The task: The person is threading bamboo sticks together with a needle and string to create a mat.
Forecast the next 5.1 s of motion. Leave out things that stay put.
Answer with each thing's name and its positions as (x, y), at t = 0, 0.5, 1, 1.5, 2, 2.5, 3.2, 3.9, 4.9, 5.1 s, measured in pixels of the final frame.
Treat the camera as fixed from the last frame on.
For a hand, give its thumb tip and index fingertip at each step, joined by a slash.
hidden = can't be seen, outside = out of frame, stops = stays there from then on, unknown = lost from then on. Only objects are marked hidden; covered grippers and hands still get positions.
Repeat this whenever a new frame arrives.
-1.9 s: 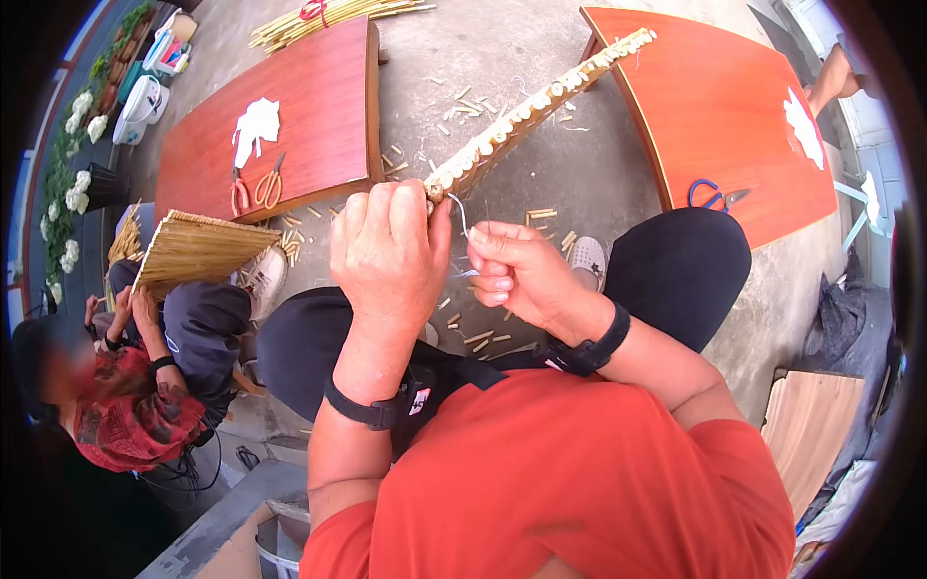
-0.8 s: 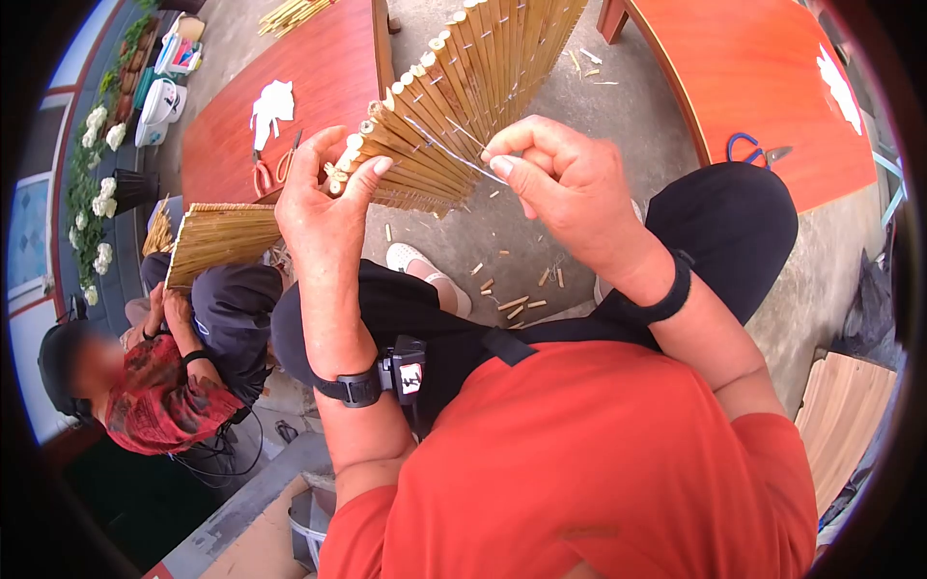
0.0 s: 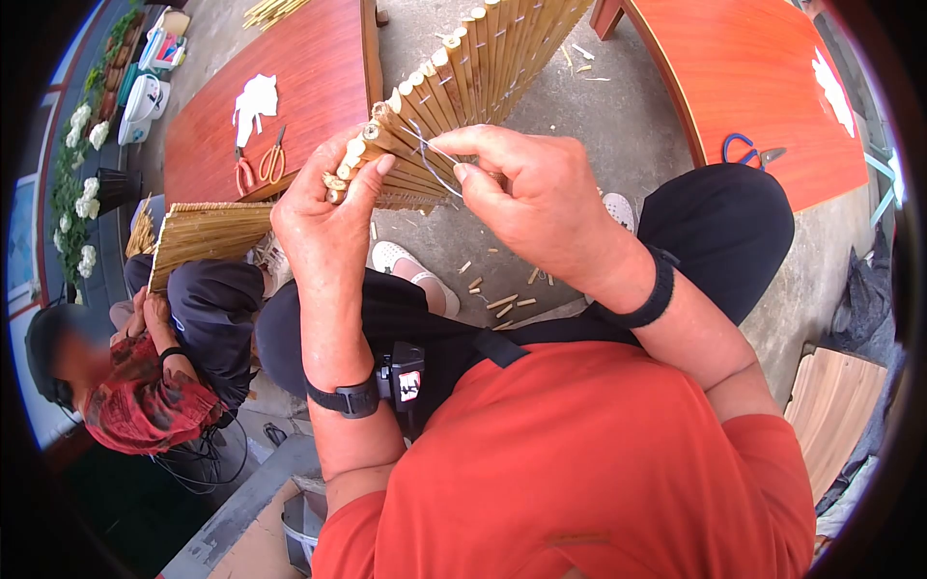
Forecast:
bamboo stick mat: (458, 96) (458, 111) (430, 126) (444, 98) (423, 53) (417, 41) (479, 3) (415, 76) stops
needle with white string: (435, 151) (436, 170) (398, 191) (413, 182) (429, 163) (428, 156) (388, 124) (419, 121) (372, 112) (373, 114)
left hand: (382, 160)/(359, 132) (392, 180)/(370, 151) (366, 200)/(343, 170) (387, 209)/(362, 174) (392, 185)/(359, 152) (394, 177)/(362, 143) (366, 117)/(339, 113) (344, 155)/(317, 130) (343, 153)/(320, 121) (344, 154)/(323, 122)
right hand: (472, 167)/(451, 149) (494, 190)/(466, 175) (449, 206)/(418, 182) (465, 197)/(431, 178) (469, 171)/(441, 154) (458, 150)/(433, 138) (404, 127)/(399, 119) (497, 143)/(477, 133) (398, 114)/(399, 117) (402, 124)/(386, 109)

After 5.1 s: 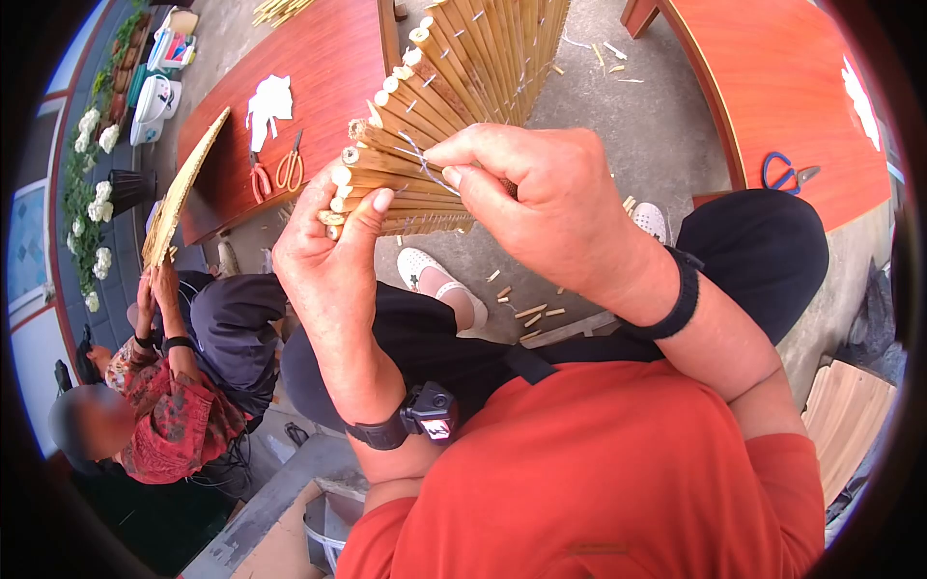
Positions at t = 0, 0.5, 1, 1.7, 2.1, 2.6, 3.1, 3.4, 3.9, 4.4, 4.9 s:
bamboo stick mat: (463, 94) (470, 92) (461, 68) (447, 70) (457, 71) (473, 61) (493, 63) (514, 81) (649, 107) (623, 315) (553, 277)
needle with white string: (424, 159) (434, 179) (484, 209) (490, 190) (488, 208) (495, 199) (504, 194) (573, 203) (667, 221) (702, 351) (662, 231)
left hand: (386, 194)/(357, 154) (406, 203)/(379, 163) (438, 218)/(401, 169) (436, 212)/(404, 172) (443, 217)/(411, 172) (444, 215)/(416, 174) (455, 220)/(427, 175) (490, 231)/(452, 190) (622, 285)/(663, 210) (513, 267)/(824, 194) (452, 298)/(425, 278)
right hand: (460, 171)/(440, 153) (456, 174)/(454, 169) (510, 195)/(491, 189) (482, 176)/(477, 178) (492, 179)/(498, 187) (493, 168)/(517, 152) (509, 188)/(512, 149) (551, 240)/(579, 137) (670, 223)/(728, 138) (781, 348)/(814, 269) (809, 202)/(861, 171)

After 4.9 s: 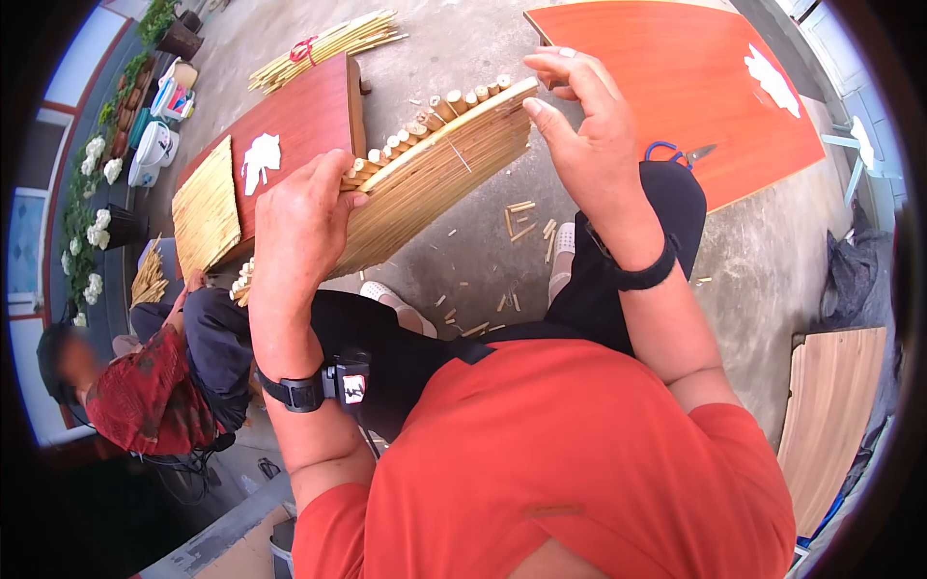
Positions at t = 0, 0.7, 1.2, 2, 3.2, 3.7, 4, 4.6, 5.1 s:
bamboo stick mat: (406, 185) (434, 173) (439, 176) (433, 178) (435, 180) (446, 167) (437, 171) (431, 159) (429, 153)
needle with white string: (461, 156) (458, 147) (457, 147) (556, 88) (474, 151) (465, 132) (450, 136) (461, 122) (450, 120)
left hand: (360, 201)/(344, 175) (446, 158)/(439, 111) (444, 142)/(444, 109) (425, 131)/(417, 104) (432, 143)/(427, 108) (439, 134)/(439, 89) (426, 129)/(429, 90) (414, 118)/(416, 76) (404, 113)/(409, 75)
right hand: (524, 102)/(511, 63) (459, 146)/(458, 157) (465, 145)/(469, 162) (581, 89)/(576, 97) (490, 156)/(488, 138) (467, 137)/(487, 163) (450, 153)/(467, 163) (482, 131)/(484, 134) (465, 135)/(462, 127)

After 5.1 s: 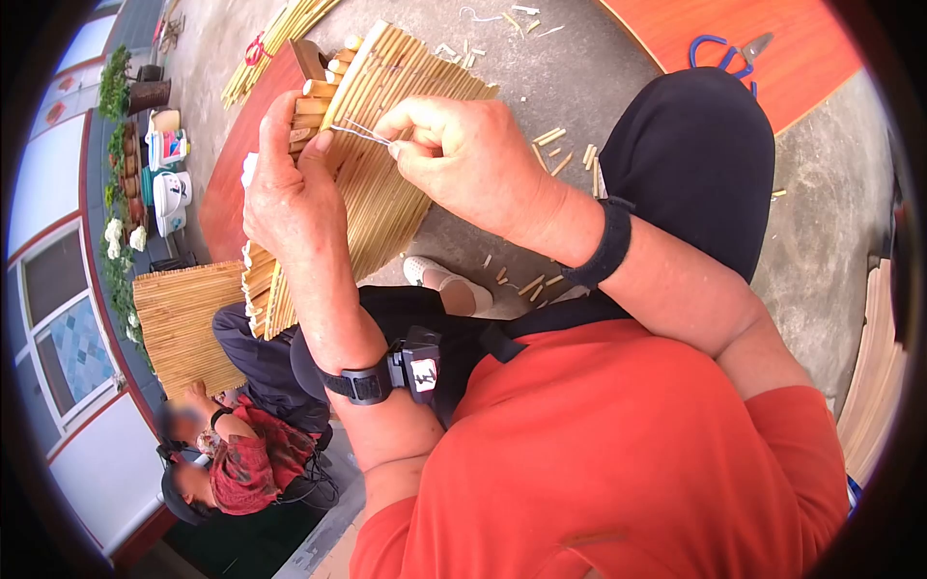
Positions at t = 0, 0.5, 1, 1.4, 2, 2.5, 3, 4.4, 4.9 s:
bamboo stick mat: (371, 177) (367, 178) (364, 173) (367, 173) (370, 177) (381, 188) (391, 194) (370, 213) (419, 196)
needle with white string: (368, 133) (368, 134) (362, 128) (364, 126) (372, 132) (381, 141) (397, 146) (388, 162) (413, 261)
left hand: (319, 140)/(292, 97) (320, 139)/(295, 95) (317, 134)/(292, 90) (318, 134)/(293, 90) (329, 139)/(304, 93) (345, 149)/(316, 101) (357, 154)/(331, 107) (349, 165)/(326, 122) (326, 183)/(227, 103)
right hand: (398, 144)/(390, 133) (395, 142)/(393, 130) (400, 138)/(400, 134) (393, 134)/(388, 124) (383, 119)/(377, 122) (384, 121)/(381, 126) (405, 135)/(404, 144) (400, 145)/(401, 134) (561, 144)/(554, 10)

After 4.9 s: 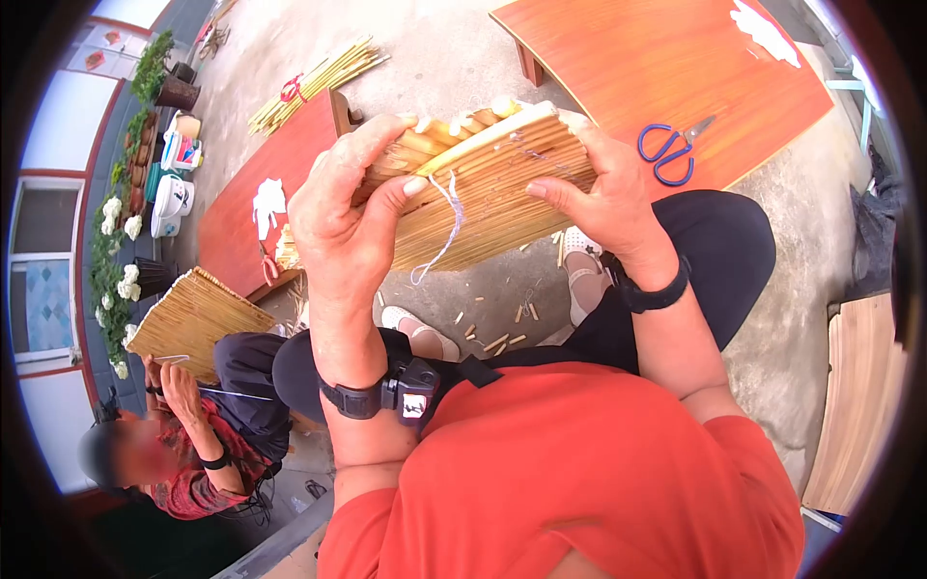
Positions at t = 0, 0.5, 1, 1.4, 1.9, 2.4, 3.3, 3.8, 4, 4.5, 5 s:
bamboo stick mat: (456, 195) (423, 154) (391, 190) (366, 195) (357, 192) (416, 191) (366, 172) (365, 190) (370, 191) (377, 192) (369, 174)
needle with white string: (449, 224) (387, 247) (348, 262) (326, 271) (327, 254) (329, 237) (334, 199) (386, 248) (551, 213) (391, 261) (346, 258)
left hand: (408, 179)/(389, 117) (571, 264)/(390, 158) (352, 261)/(326, 231) (320, 275)/(309, 260) (320, 229)/(322, 233) (382, 246)/(366, 245) (338, 223)/(326, 222) (313, 215)/(308, 220) (323, 215)/(316, 218) (356, 251)/(327, 244) (353, 238)/(326, 234)
right hand: (528, 186)/(533, 117) (481, 250)/(497, 202) (406, 217)/(404, 240) (338, 242)/(338, 265) (334, 246)/(344, 258) (389, 274)/(401, 292) (367, 161)/(355, 176) (469, 209)/(470, 228) (770, 192)/(757, 203) (400, 246)/(397, 226) (359, 238)/(377, 254)

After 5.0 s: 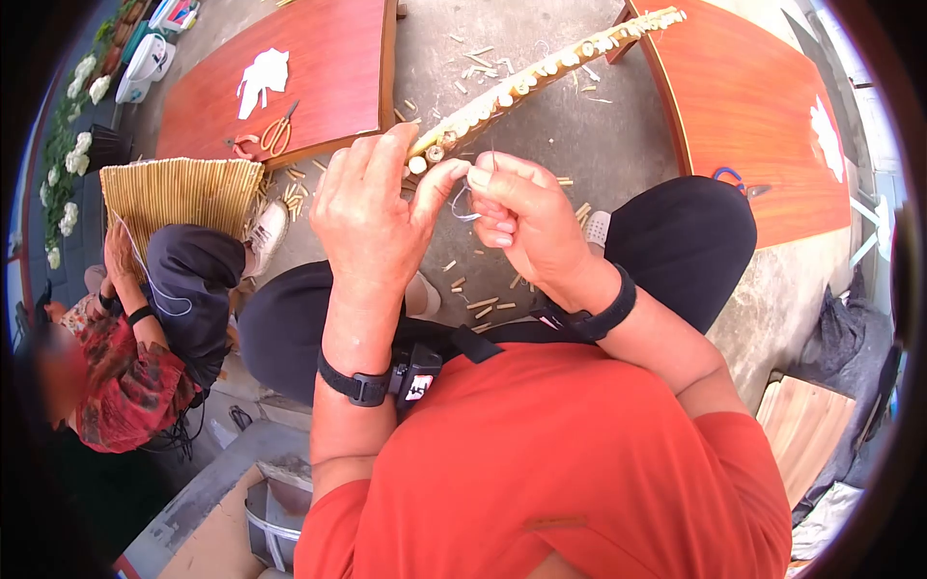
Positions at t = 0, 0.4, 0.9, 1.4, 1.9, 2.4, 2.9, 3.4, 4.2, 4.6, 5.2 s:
bamboo stick mat: (519, 90) (476, 97) (463, 96) (455, 73) (415, 76) (412, 78) (416, 76) (406, 79) (421, 71) (421, 70) (439, 78)
needle with white string: (463, 197) (437, 208) (502, 147) (399, 133) (381, 128) (379, 132) (387, 137) (377, 144) (374, 132) (376, 130) (408, 152)
left hand: (450, 162)/(411, 142) (449, 148)/(412, 140) (366, 145)/(347, 99) (349, 130)/(319, 94) (350, 127)/(328, 103) (355, 130)/(334, 101) (364, 125)/(336, 105) (358, 118)/(332, 111) (365, 121)/(339, 116) (364, 120)/(340, 110) (383, 136)/(357, 122)
right hand: (475, 169)/(492, 200) (451, 209)/(471, 213) (532, 133)/(524, 126) (440, 151)/(426, 138) (408, 145)/(391, 122) (401, 146)/(379, 118) (406, 150)/(390, 128) (415, 174)/(387, 150) (404, 153)/(375, 126) (406, 149)/(378, 124) (432, 148)/(407, 131)

